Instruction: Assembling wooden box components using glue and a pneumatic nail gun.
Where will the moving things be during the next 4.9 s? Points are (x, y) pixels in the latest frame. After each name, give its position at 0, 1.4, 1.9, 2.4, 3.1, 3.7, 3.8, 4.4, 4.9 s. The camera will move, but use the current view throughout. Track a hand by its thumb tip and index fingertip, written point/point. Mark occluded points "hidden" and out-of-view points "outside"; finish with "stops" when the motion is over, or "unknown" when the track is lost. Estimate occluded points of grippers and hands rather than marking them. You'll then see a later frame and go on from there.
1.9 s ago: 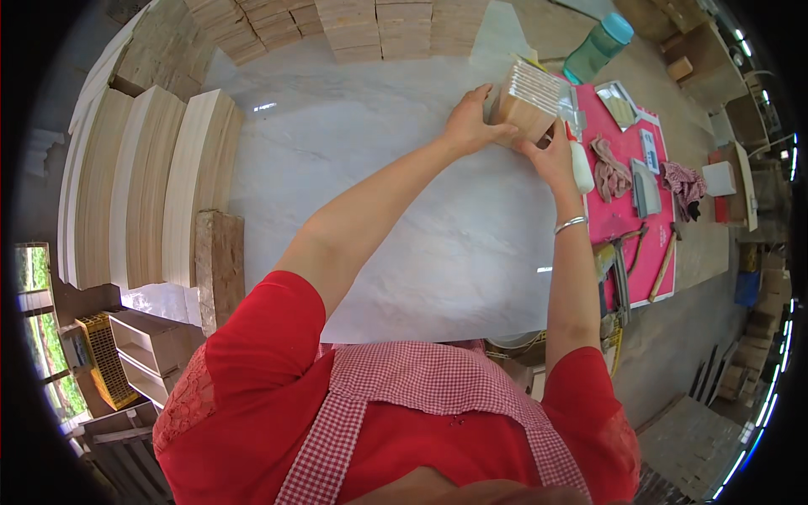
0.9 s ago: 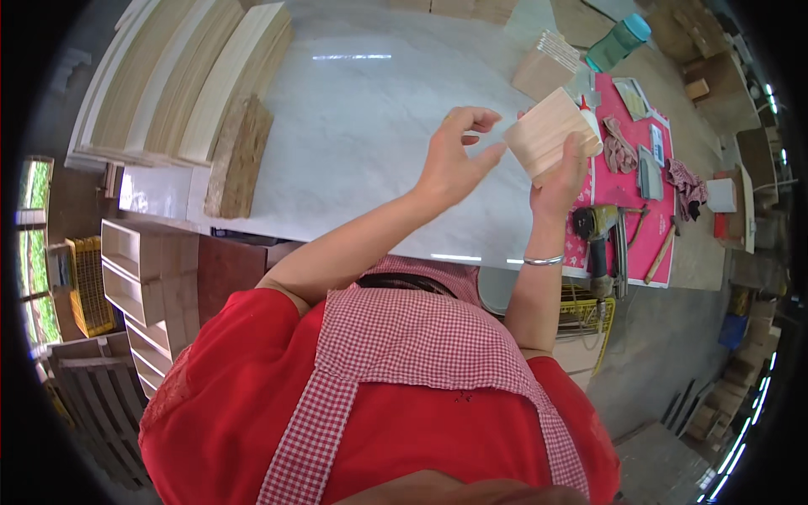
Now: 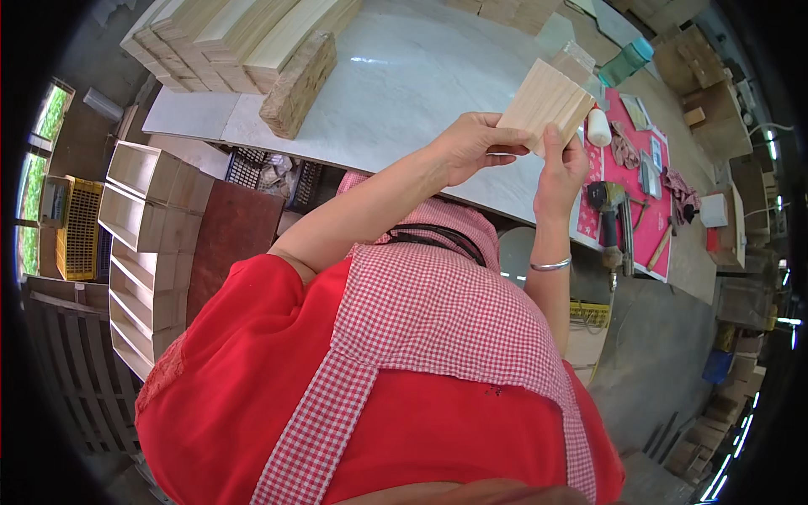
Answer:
small square wooden panel: (545, 109) (569, 110) (555, 120) (524, 121) (527, 153) stops
long pale wooden plank: (293, 28) (293, 28) (293, 28) (293, 28) outside (365, 96) (367, 97) (376, 84) (376, 85)
left hand: (525, 130)/(527, 129) (532, 108)/(535, 123) (520, 127)/(523, 140) (467, 115)/(469, 124) (344, 14)/outside (376, 163)/(396, 134) (388, 174)/(409, 148) (412, 94)/(420, 83) (456, 173)/(459, 165)
right hand: (554, 125)/(548, 120) (552, 124)/(581, 73) (532, 142)/(555, 84) (510, 149)/(528, 88) (508, 175)/(533, 124) (517, 172)/(547, 129) (515, 172)/(545, 129) (512, 172)/(540, 128) (508, 173)/(538, 129)

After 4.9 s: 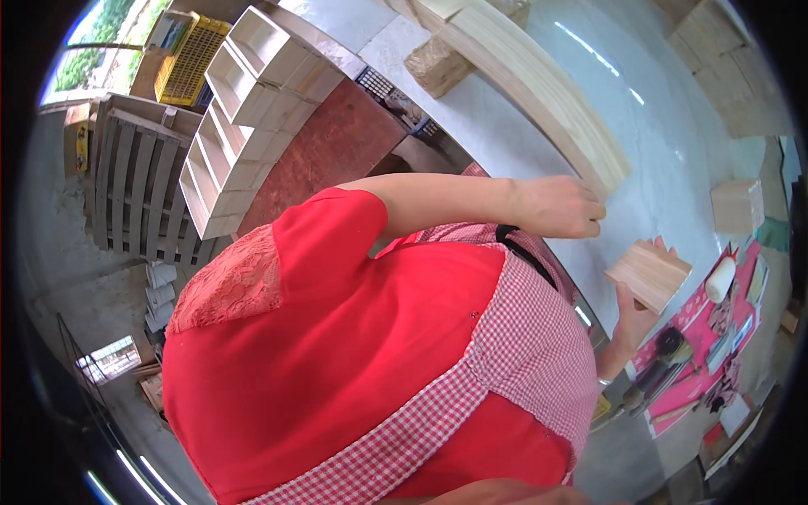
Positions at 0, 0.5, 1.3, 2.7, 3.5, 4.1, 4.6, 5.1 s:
small square wooden panel: (649, 275) (641, 275) (639, 273) (633, 214) (624, 207) (629, 209) (630, 210) (627, 205)
long pale wooden plank: (550, 91) (555, 99) (554, 99) (606, 140) stops
left hand: (575, 233)/(583, 228) (576, 237)/(594, 225) (559, 206)/(593, 191) (602, 219)/(655, 182) (599, 216)/(651, 180) stops

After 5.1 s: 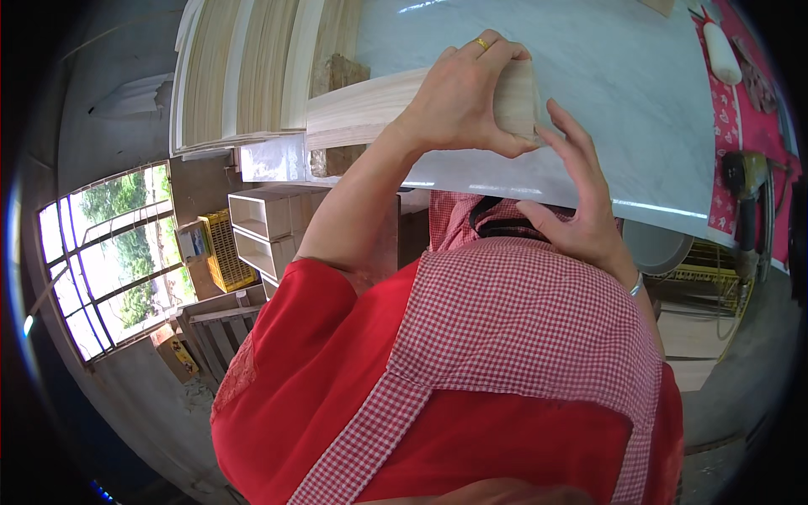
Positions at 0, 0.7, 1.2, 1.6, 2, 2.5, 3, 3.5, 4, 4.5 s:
small square wooden panel: (535, 104) hidden hidden (540, 123) (543, 130) (541, 131) (537, 131) (539, 132) (540, 137) (522, 122)
long pale wooden plank: (414, 104) (411, 99) (411, 99) (419, 80) (431, 78) (433, 83) (428, 82) (421, 89) (421, 90) (415, 99)
yellow and black pneumatic nail gun: (746, 187) (746, 187) (750, 184) (768, 153) (656, 124) (644, 111) (630, 98) (600, 17) (591, 12) (742, 106)
left hand: (524, 137)/(524, 60) (524, 133)/(523, 54) (536, 140)/(533, 62) (545, 125)/(541, 46) (550, 128)/(544, 50) (552, 128)/(540, 63) (546, 132)/(535, 61) (546, 130)/(531, 62) (546, 134)/(532, 60) (474, 93)/(463, 54)
right hand: (526, 202)/(544, 118) (584, 201)/(592, 160) (744, 207)/(766, 198) (757, 188)/(766, 181) (673, 173)/(677, 114) unknown

